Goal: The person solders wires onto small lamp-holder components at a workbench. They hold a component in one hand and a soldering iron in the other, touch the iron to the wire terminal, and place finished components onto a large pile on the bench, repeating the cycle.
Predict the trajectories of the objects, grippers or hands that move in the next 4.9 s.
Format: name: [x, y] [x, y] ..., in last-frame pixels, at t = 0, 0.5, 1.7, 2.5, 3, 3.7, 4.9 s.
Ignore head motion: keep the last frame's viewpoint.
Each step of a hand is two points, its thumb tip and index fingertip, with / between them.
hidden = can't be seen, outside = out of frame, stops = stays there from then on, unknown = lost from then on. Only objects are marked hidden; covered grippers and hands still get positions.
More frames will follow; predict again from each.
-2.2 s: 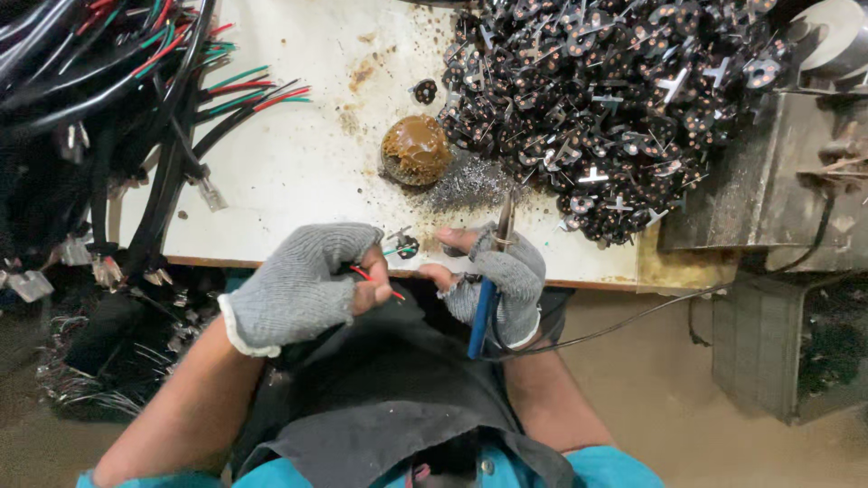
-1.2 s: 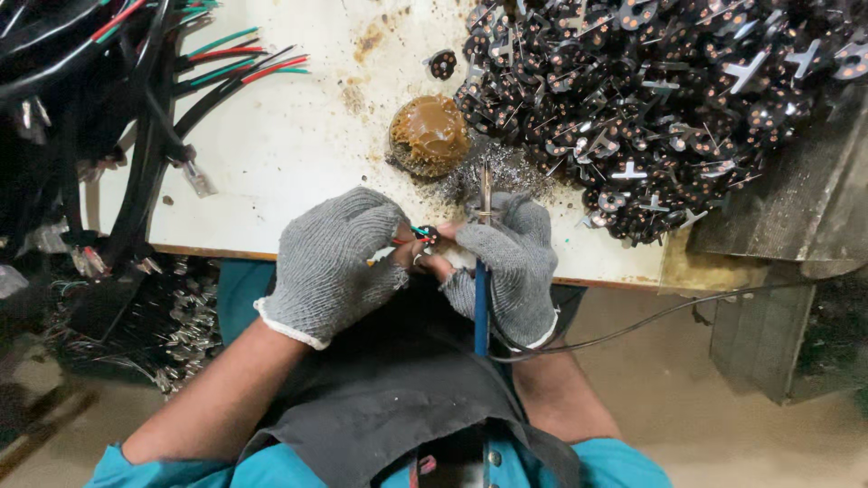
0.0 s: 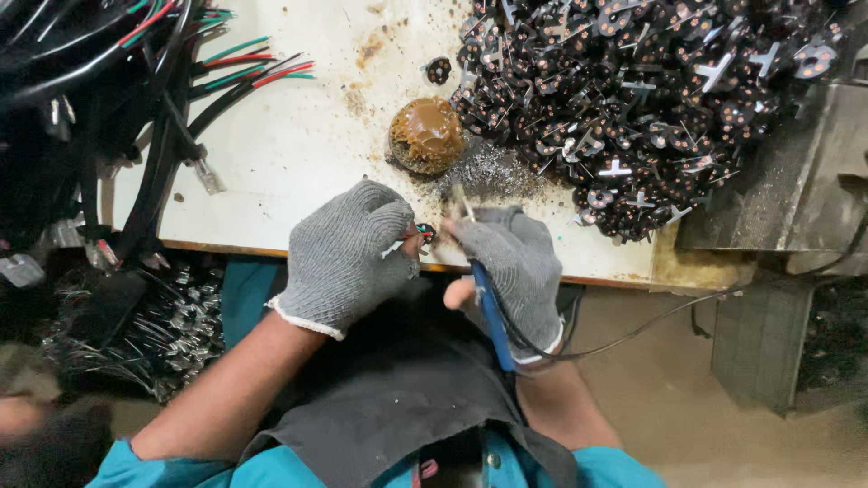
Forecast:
blue-handled soldering iron: [481, 278] [483, 318] [485, 320] [476, 326] [515, 280] [582, 206] [518, 262]
right hand: [427, 287]/[453, 237] [457, 297]/[457, 276] [458, 299]/[457, 280] [451, 306]/[448, 288] [476, 278]/[485, 261] [538, 166]/[588, 159] [472, 243]/[491, 233]

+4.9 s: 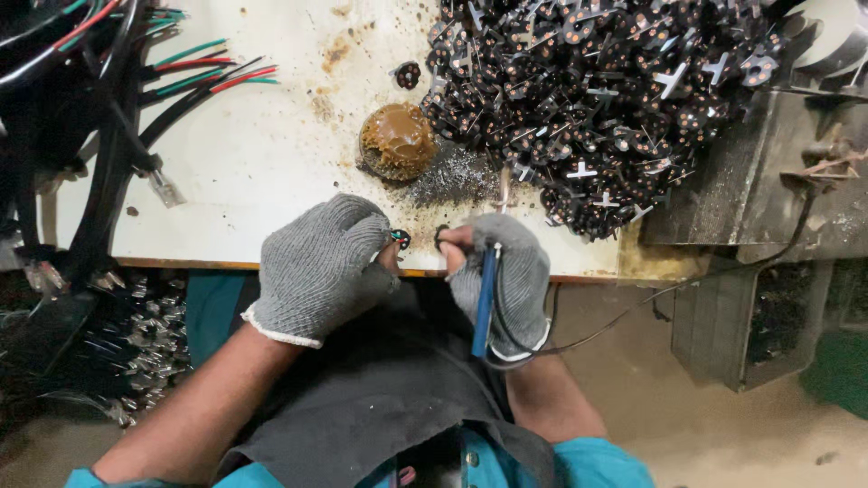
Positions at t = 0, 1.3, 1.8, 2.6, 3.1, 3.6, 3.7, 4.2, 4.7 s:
blue-handled soldering iron: [491, 263] [485, 268] [464, 253] [459, 256] [534, 296] [520, 306] [516, 307] [525, 310] [524, 294]
black cable with red and green wires: [387, 240] [332, 280] outside stops
black cable with red and green wires: hidden hidden hidden [133, 51] [380, 297] [394, 289] [386, 279] [381, 293] [373, 284]
round black lamp-holder component: [442, 237] [430, 225] [426, 224] [412, 232] stops
left hand: [392, 245]/[380, 241] [336, 299]/[326, 253] [473, 95]/[472, 3] [140, 115]/[87, 85] [346, 328]/[342, 310] [410, 303]/[402, 287] [402, 293]/[398, 274] [406, 304]/[404, 260] [402, 289]/[396, 285]
right hand: [445, 246]/[464, 235] [450, 239]/[459, 237] [428, 230]/[428, 207] [406, 247]/[431, 226] [456, 278]/[473, 261] [440, 290]/[450, 279] [444, 288]/[454, 279] [446, 299]/[460, 286] [459, 295]/[462, 270]

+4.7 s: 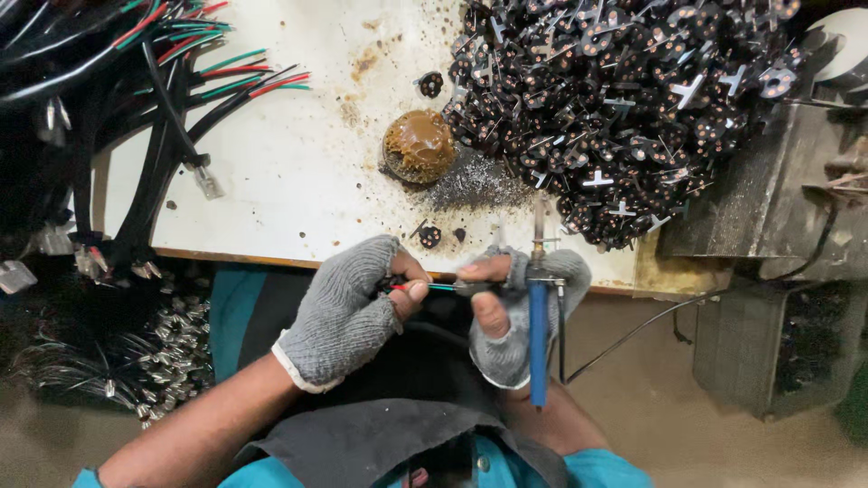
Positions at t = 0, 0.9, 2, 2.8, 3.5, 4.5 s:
blue-handled soldering iron: [538, 301] [520, 304] [499, 265] [465, 274] [479, 318] [466, 332]
black cable with red and green wires: [391, 286] [394, 294] [339, 168] [347, 233] [400, 260] [404, 265]
left hand: [418, 292]/[413, 288] [432, 307]/[421, 298] [376, 168]/[358, 168] [384, 230]/[369, 229] [405, 267]/[401, 255] [407, 269]/[403, 261]
right hand: [474, 299]/[478, 276] [449, 300]/[454, 287] [448, 236]/[478, 228] [413, 256]/[437, 236] [445, 306]/[457, 288] [451, 322]/[447, 297]

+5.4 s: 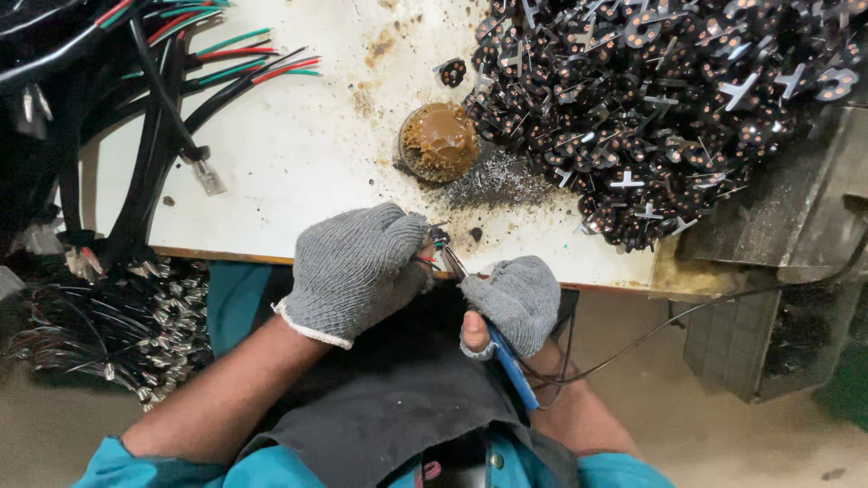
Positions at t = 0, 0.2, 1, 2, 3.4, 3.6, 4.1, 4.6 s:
blue-handled soldering iron: [490, 325] [481, 328] [492, 307] [509, 264] [511, 270] [513, 277] [535, 257] [517, 260]
black cable with red and green wires: [418, 259] [417, 260] [417, 253] [418, 249] [400, 252] [403, 255] [336, 134] [337, 138]
round black lamp-holder component: [438, 237] [438, 237] [438, 237] [432, 231] [436, 213] [429, 207] [360, 84] [364, 85]
left hand: [423, 260]/[410, 250] [420, 269]/[412, 251] [422, 257]/[413, 247] [421, 254]/[412, 243] [433, 272]/[425, 259] [430, 270]/[421, 260] [385, 136]/[363, 139] [386, 140]/[360, 140]
right hand: [464, 310]/[463, 284] [462, 315]/[456, 292] [467, 283]/[472, 263] [457, 251]/[488, 232] [442, 267]/[472, 250] [448, 269]/[490, 251] [480, 221]/[516, 224] [469, 231]/[481, 230]

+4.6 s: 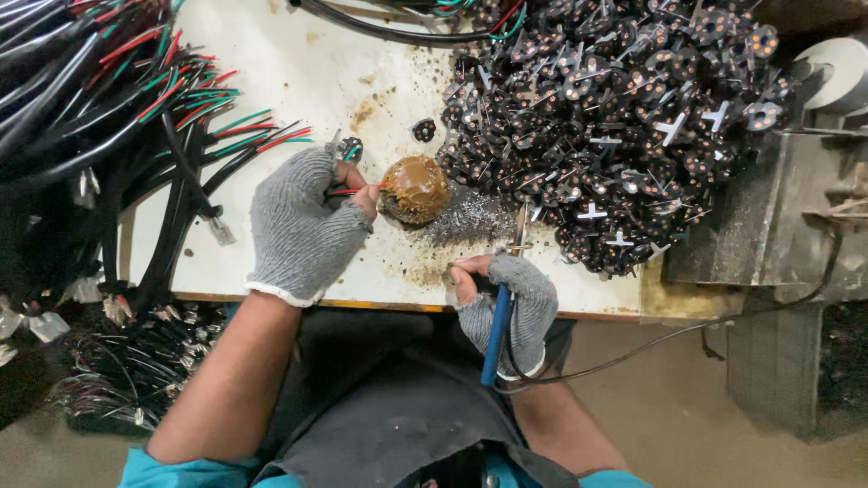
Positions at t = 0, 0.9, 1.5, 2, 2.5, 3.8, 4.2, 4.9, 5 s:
blue-handled soldering iron: [505, 293] [502, 306] [465, 301] [474, 301] [473, 299] [479, 356] [478, 353] [483, 355] [486, 355]
black cable with red and green wires: [334, 192] [387, 303] [403, 286] [398, 281] [407, 277] [417, 278] stops
round black lamp-holder component: [350, 149] [433, 286] [427, 279] stops
left hand: [376, 191]/[353, 193] [417, 320]/[401, 319] [407, 295]/[395, 289] [414, 292]/[400, 282] [420, 289]/[408, 276] stops
right hand: [458, 267]/[469, 266] [431, 307]/[454, 274] [431, 286]/[428, 267] [419, 297]/[439, 267] [419, 290]/[439, 269] [456, 338]/[454, 317] [455, 333]/[455, 315] [464, 338]/[460, 319] [461, 340]/[459, 318]

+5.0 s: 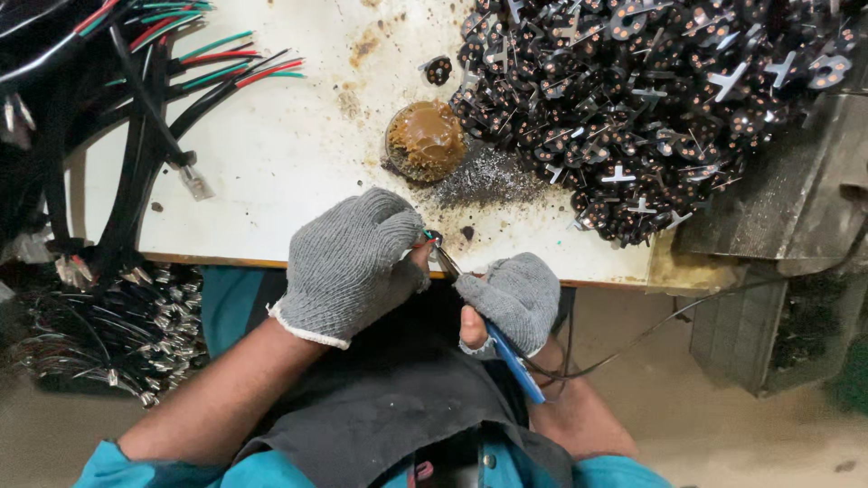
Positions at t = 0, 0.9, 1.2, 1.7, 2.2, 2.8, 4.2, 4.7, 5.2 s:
blue-handled soldering iron: [488, 323] [516, 309] [582, 251] [587, 206] [561, 253] [532, 258] [519, 252] [514, 255] [508, 266]
round black lamp-holder component: hidden hidden hidden hidden [506, 209] [472, 232] [450, 228] [433, 241] [434, 246]
left hand: [427, 248]/[411, 242] [424, 243]/[410, 240] [422, 241]/[409, 238] [424, 240]/[410, 237] [423, 240]/[410, 237] [424, 242]/[411, 235] [490, 153]/outside [432, 265]/[429, 223] [412, 269]/[433, 231]
right hand: [462, 306]/[460, 284] [472, 293]/[491, 264] [567, 214]/[583, 199] [542, 172]/[593, 161] [510, 219]/[568, 218] [480, 240]/[528, 221] [463, 228]/[517, 212] [445, 243]/[453, 236] [446, 247]/[471, 241]

